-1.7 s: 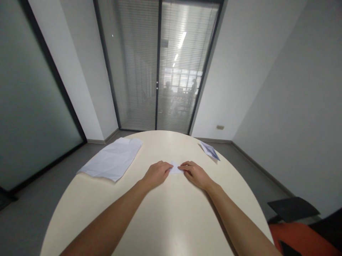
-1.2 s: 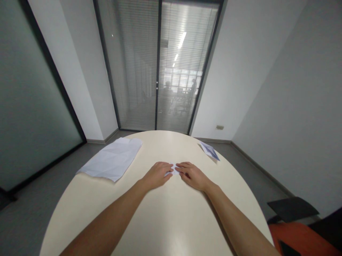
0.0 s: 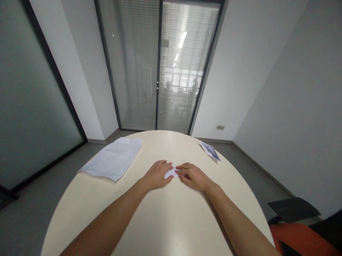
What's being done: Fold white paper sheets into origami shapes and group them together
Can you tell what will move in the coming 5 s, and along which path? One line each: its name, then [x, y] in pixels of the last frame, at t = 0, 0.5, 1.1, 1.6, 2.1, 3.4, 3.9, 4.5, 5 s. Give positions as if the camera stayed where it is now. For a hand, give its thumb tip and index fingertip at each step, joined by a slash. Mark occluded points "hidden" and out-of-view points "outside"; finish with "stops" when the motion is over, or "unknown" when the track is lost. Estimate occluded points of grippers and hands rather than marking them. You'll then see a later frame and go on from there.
white origami paper boat: [174, 172] [175, 171] [175, 169] [175, 170] [175, 171] [176, 165] [177, 164] [178, 166] [173, 166]
left hand: [172, 176]/[174, 169] [172, 176]/[174, 169] [171, 173]/[172, 166] [172, 175]/[173, 168] [172, 177]/[175, 169] [167, 165]/[169, 164] [165, 164]/[166, 164] [172, 169]/[171, 170] [169, 165]/[171, 161]
right hand: [180, 176]/[174, 173] [185, 175]/[182, 176] [183, 173]/[179, 176] [183, 172]/[179, 171] [183, 174]/[179, 171] [187, 164]/[185, 165] [187, 162]/[186, 163] [184, 163]/[182, 160] [179, 171]/[174, 169]

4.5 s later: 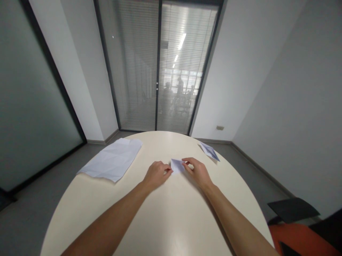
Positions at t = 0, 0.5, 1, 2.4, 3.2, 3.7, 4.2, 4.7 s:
white origami paper boat: [177, 166] [173, 167] [173, 168] [174, 174] [174, 172] [175, 172] [175, 168] [176, 168]
left hand: [171, 170]/[171, 171] [168, 165]/[171, 162] [170, 170]/[171, 166] [173, 179]/[175, 173] [174, 177]/[175, 173] [173, 176]/[175, 169] [171, 171]/[174, 160] [173, 165]/[174, 163]
right hand: [184, 164]/[182, 161] [178, 172]/[173, 169] [176, 177]/[172, 176] [176, 182]/[172, 166] [178, 181]/[180, 184] [176, 178]/[175, 167] [177, 175]/[178, 161] [180, 166]/[178, 164]

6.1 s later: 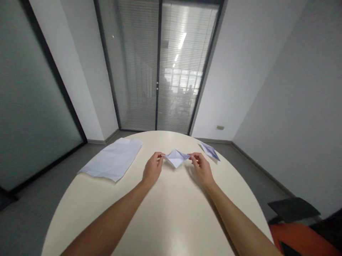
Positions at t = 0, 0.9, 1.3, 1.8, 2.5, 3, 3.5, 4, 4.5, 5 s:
white origami paper boat: [176, 159] [174, 167] [176, 170] [174, 170] [177, 168] [177, 165] [203, 147] [204, 150] stops
left hand: [163, 157]/[164, 156] [163, 162]/[161, 150] [167, 170]/[172, 163] [170, 173]/[172, 164] [169, 170]/[170, 159] [165, 168]/[166, 155] [165, 168]/[164, 155] [164, 168]/[164, 157] [148, 158]/[146, 151] [132, 156]/[131, 157]
right hand: [192, 157]/[190, 156] [189, 163]/[188, 162] [189, 165]/[187, 163] [179, 176]/[172, 171] [187, 170]/[184, 166] [191, 166]/[187, 164] [208, 158]/[203, 153] [204, 162]/[203, 157] [201, 160]/[200, 160] [187, 169]/[183, 165]

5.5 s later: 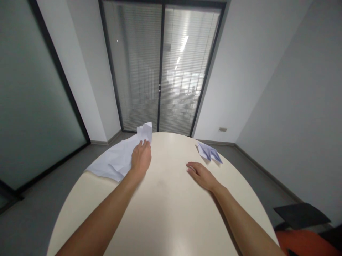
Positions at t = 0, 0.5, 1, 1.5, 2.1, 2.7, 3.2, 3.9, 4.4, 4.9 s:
creased white paper sheet: [130, 151] [172, 182] [177, 181] [177, 182] [179, 183] [175, 179] [172, 176] [175, 169] [183, 147] [171, 167]
left hand: [148, 147]/[150, 143] [191, 196]/[190, 196] [177, 179]/[177, 168] [174, 176]/[170, 164] [173, 174]/[170, 163] [168, 169]/[162, 160] [173, 175]/[172, 165] [171, 170]/[171, 163] [155, 152]/[155, 148] [165, 167]/[166, 155]
right hand: [189, 169]/[186, 166] [199, 158]/[194, 156] [179, 174]/[179, 165] [182, 171]/[182, 162] [188, 170]/[193, 162] [183, 173]/[188, 163] [189, 170]/[193, 160] [198, 164]/[197, 158] [199, 163]/[192, 161] [178, 190]/[173, 184]

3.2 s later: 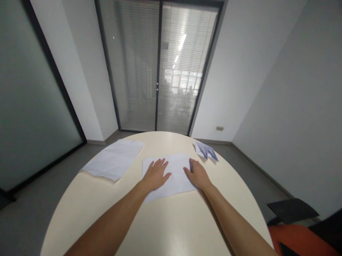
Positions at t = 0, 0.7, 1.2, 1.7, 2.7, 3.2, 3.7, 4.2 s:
creased white paper sheet: [168, 174] [172, 167] [179, 145] [168, 165] [176, 198] [175, 196] [176, 189] [179, 196]
left hand: [170, 173]/[169, 163] [168, 168]/[168, 162] [152, 151]/[152, 146] [162, 165]/[163, 154] [173, 178]/[173, 174] [167, 172]/[166, 163] [174, 179]/[172, 167] [181, 189]/[179, 172]
right hand: [186, 168]/[190, 159] [194, 162]/[193, 157] [195, 161]/[188, 159] [174, 188]/[169, 182] [176, 179]/[174, 170] [172, 179]/[175, 164] [176, 172]/[179, 161] [176, 171]/[174, 164]

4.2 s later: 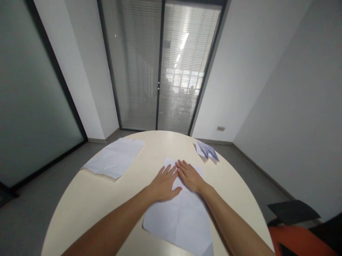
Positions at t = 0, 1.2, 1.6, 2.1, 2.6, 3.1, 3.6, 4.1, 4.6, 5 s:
creased white paper sheet: [180, 196] [175, 178] [168, 166] [168, 166] [169, 163] [170, 163] [171, 161] stops
left hand: [182, 189]/[180, 172] [173, 176]/[173, 165] [167, 170]/[167, 162] [170, 173]/[167, 163] [171, 175]/[170, 164] [171, 175]/[170, 164] [165, 171]/[169, 163] [167, 183]/[171, 171] [168, 182]/[171, 170] [168, 176]/[169, 168]
right hand: [177, 170]/[175, 163] [179, 173]/[182, 162] [172, 184]/[167, 171] [175, 180]/[175, 166] [174, 181]/[173, 167] [174, 191]/[172, 169] unknown

